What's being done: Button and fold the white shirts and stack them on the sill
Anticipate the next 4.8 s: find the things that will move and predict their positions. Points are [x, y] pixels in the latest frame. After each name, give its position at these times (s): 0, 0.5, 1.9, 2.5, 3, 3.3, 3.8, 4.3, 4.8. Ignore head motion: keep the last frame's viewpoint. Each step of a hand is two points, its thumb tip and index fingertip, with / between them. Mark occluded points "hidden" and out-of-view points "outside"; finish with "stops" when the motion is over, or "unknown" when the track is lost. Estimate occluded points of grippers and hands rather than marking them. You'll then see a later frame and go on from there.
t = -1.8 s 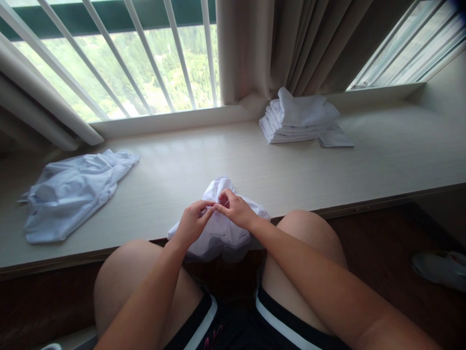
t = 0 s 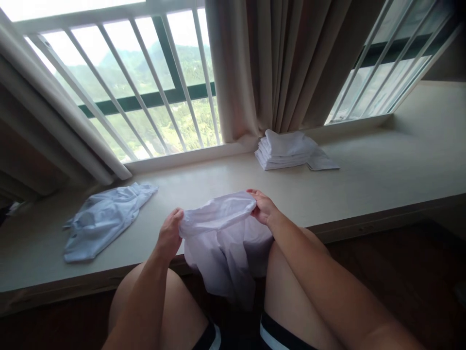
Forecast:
white button-up shirt: [224, 243] [219, 257] [222, 246] [221, 246] [221, 246] [221, 247] [221, 247] [221, 245] [221, 243]
left hand: [185, 213]/[183, 219] [169, 213]/[168, 221] [193, 205]/[191, 208] [203, 238]/[205, 231] [200, 226]/[200, 229] [200, 225]/[199, 228] [203, 221]/[200, 225] [203, 219]/[199, 223] [213, 216]/[208, 223]
right hand: [249, 195]/[251, 191] [240, 200]/[239, 193] [236, 203]/[234, 198] [259, 210]/[262, 213] unknown

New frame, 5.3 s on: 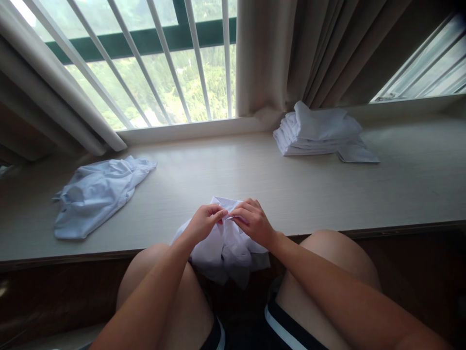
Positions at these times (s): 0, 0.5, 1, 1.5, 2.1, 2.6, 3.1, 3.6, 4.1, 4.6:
left hand: [229, 211]/[226, 221] [231, 214]/[229, 221] [231, 211]/[227, 221] [232, 220]/[233, 219] [234, 219]/[232, 220] [231, 213]/[230, 218] [235, 214]/[234, 220] [233, 211]/[232, 218] stops

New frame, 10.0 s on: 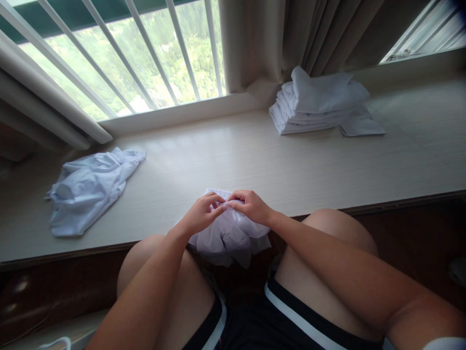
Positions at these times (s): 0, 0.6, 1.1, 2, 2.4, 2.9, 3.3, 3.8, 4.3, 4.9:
white button-up shirt: [225, 230] [225, 230] [225, 231] [226, 230] [227, 230] [226, 230] [225, 231] [227, 244] [222, 269] [227, 307]
left hand: [227, 206]/[227, 207] [229, 209]/[227, 210] [230, 211]/[227, 212] [229, 212]/[228, 212] [229, 212]/[228, 211] [226, 214]/[222, 215] [215, 210]/[209, 216] [206, 215]/[200, 215] [187, 234]/[187, 227] [162, 285]/[166, 269]
right hand: [228, 204]/[226, 206] [228, 206]/[226, 207] [228, 206]/[226, 208] [228, 205]/[229, 209] [228, 205]/[229, 206] [234, 210]/[228, 206] [234, 206]/[233, 205] [240, 208]/[241, 209] [236, 234]/[238, 223] [260, 245]/[259, 227]

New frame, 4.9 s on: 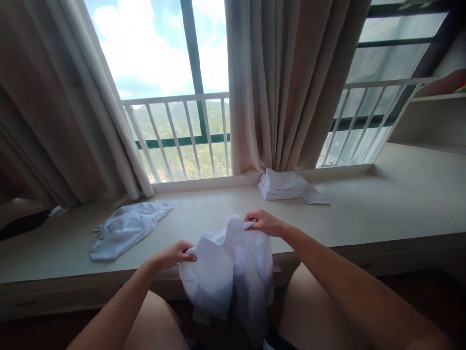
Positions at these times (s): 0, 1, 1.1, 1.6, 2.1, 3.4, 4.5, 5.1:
white button-up shirt: [229, 275] [221, 236] [222, 227] [226, 241] [225, 241] [224, 234] [230, 247] [232, 237]
left hand: [197, 260]/[195, 261] [179, 204]/[174, 209] [180, 196]/[176, 201] [204, 210]/[204, 208] [205, 213]/[201, 208] [194, 244]/[196, 234] [185, 263]/[187, 268] [176, 276]/[172, 280]
right hand: [245, 232]/[246, 230] [266, 202]/[269, 205] [264, 190]/[268, 195] [248, 199]/[249, 200] [238, 209]/[241, 203] [265, 237]/[262, 226] [284, 254]/[279, 257] [290, 254]/[298, 261]

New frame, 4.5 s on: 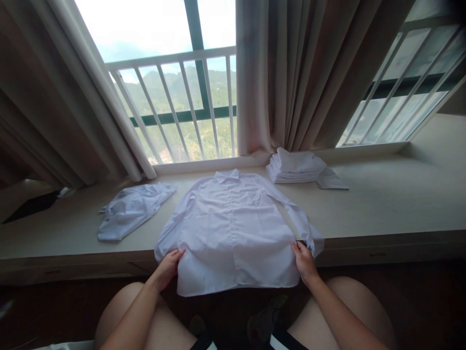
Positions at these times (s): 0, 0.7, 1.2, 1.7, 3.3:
white button-up shirt: [233, 233] [235, 223] [236, 216] [226, 205] [231, 208]
left hand: [186, 249]/[189, 252] [177, 260]/[174, 264] [199, 224]/[199, 229] [239, 211]/[240, 211] unknown
right hand: [291, 242]/[285, 244] [298, 242]/[306, 248] [299, 229]/[306, 239] [239, 195]/[243, 203] [242, 211]/[240, 213]

